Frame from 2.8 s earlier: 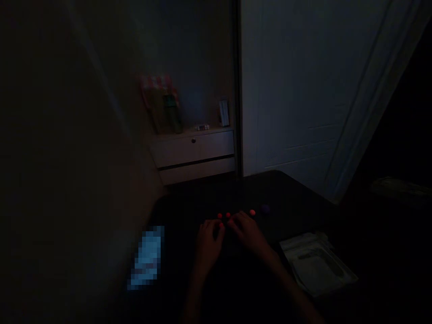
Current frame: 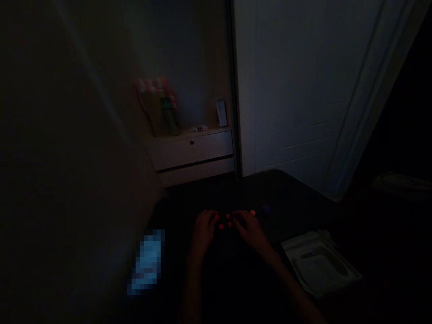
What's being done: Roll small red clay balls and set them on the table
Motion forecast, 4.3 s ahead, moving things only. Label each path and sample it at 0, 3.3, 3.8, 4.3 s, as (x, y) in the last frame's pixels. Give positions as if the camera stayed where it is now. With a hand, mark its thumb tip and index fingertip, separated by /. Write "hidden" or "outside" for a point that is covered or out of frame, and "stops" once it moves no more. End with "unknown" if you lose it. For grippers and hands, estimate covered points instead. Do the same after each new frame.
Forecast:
small red clay ball: (217, 217) hidden hidden (238, 281)
left hand: (215, 217)/(219, 215) (214, 235)/(234, 223) (211, 237)/(234, 226) (226, 256)/(235, 237)
right hand: (235, 219)/(230, 216) (188, 321)/(172, 287) (200, 281)/(190, 252) (241, 240)/(238, 213)

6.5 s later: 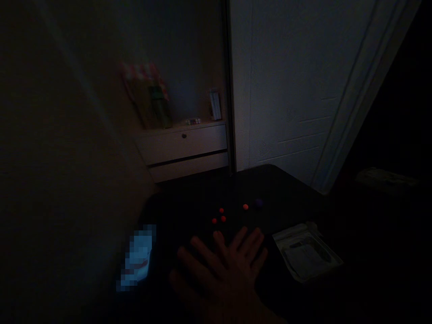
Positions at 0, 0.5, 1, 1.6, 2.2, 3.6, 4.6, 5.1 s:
small red clay ball: hidden hidden (224, 269) (224, 264) (232, 243) (213, 213) stops
left hand: (220, 231)/(245, 227) (219, 238)/(250, 232) (222, 245)/(233, 233) (216, 239)/(229, 230) (233, 249)/(232, 241) (213, 213)/(214, 211) (215, 219)/(214, 214) (216, 221)/(217, 217)
right hand: (187, 304)/(166, 280) (187, 294)/(171, 264) (238, 248)/(221, 237) (225, 270)/(217, 265) (233, 242)/(231, 243) (235, 221)/(230, 215) (224, 223)/(217, 216) (223, 220)/(218, 217)

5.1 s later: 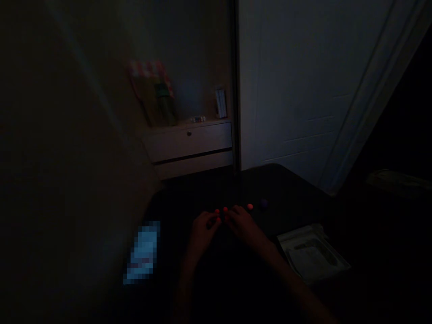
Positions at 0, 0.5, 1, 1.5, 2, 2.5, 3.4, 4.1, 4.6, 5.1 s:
purple clay lump: (263, 203) (263, 203) (263, 203) (263, 203) (263, 203) (263, 204) (195, 215) (205, 224) stops
left hand: (219, 220)/(221, 216) (220, 220)/(221, 217) (219, 221)/(220, 216) (219, 221)/(221, 218) (219, 221)/(220, 216) (208, 221)/(208, 217) (189, 216)/(192, 214) (201, 219)/(200, 217) (202, 220)/(204, 220) (204, 219)/(205, 221)
right hand: (227, 219)/(222, 216) (227, 219)/(222, 217) (228, 221)/(224, 214) (228, 217)/(225, 217) (230, 216)/(226, 213) (262, 205)/(260, 197) (197, 212)/(197, 222) (208, 220)/(219, 239) (203, 226)/(214, 241) (204, 225)/(215, 239)

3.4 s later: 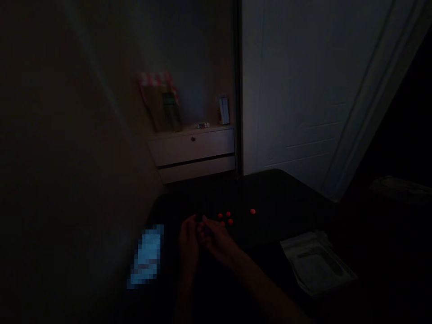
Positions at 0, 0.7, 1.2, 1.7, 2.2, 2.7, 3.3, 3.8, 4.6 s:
purple clay lump: (199, 218) (208, 227) (209, 226) (210, 225) hidden hidden (213, 222) stops
left hand: (192, 219)/(195, 217) (205, 222)/(203, 221) (206, 223)/(207, 223) (207, 222)/(208, 224) (207, 222)/(208, 225) (206, 222)/(208, 225) (207, 223)/(210, 222) (208, 223)/(211, 220) (210, 224)/(207, 217)
right hand: (201, 215)/(201, 224) (211, 223)/(221, 242) (206, 229)/(216, 245) (207, 228)/(218, 242) (222, 215)/(226, 238) (225, 212)/(219, 226) (210, 229)/(210, 217) (212, 224)/(213, 217) (212, 224)/(210, 221)

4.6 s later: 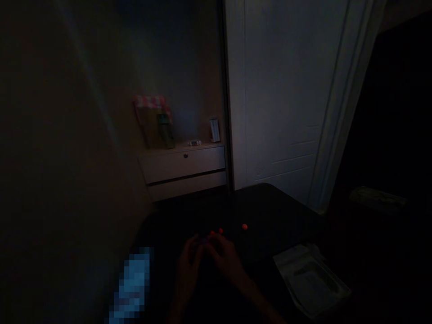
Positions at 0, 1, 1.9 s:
left hand: (204, 244)/(200, 236) (204, 244)/(204, 244) (204, 245)/(204, 244)

